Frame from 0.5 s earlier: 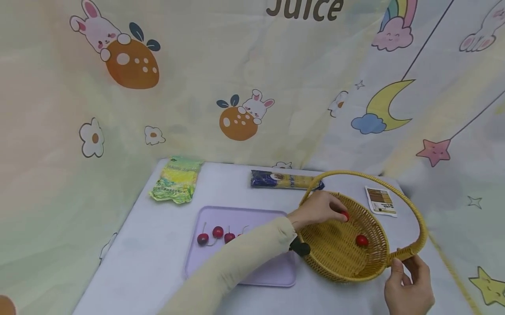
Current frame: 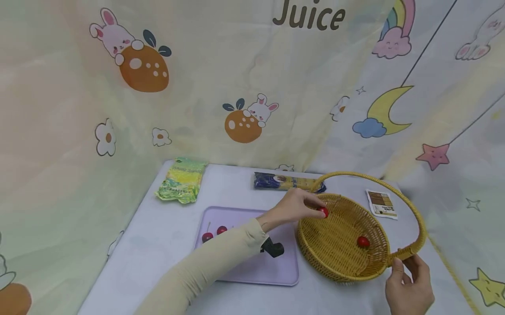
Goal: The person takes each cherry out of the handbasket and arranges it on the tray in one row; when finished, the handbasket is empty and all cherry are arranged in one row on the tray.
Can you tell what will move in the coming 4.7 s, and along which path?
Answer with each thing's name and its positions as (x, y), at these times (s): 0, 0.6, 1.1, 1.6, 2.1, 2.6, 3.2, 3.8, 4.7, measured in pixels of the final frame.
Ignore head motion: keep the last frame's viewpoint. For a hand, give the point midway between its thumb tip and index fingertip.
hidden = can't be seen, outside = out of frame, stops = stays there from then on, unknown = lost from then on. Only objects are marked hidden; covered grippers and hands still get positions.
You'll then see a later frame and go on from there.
red cherry: (324, 213) (283, 212) (268, 224) (263, 229) stops
left hand: (329, 213) (288, 213) (273, 224) (268, 230) (267, 231) (286, 217) (342, 227) (367, 231) (371, 238)

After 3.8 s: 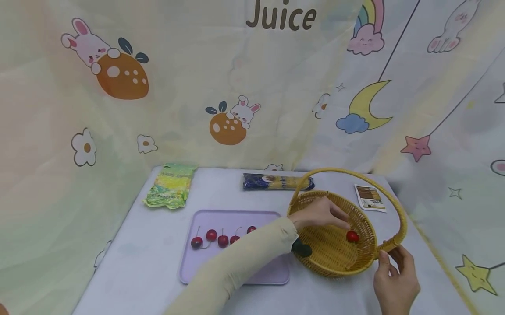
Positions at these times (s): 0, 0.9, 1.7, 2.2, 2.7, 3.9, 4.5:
red cherry: (352, 236) (352, 238) (355, 239) (354, 236) (334, 222) (270, 220) (269, 231)
left hand: (353, 225) (358, 233) (360, 238) (359, 238) (339, 224) (273, 220) (272, 232)

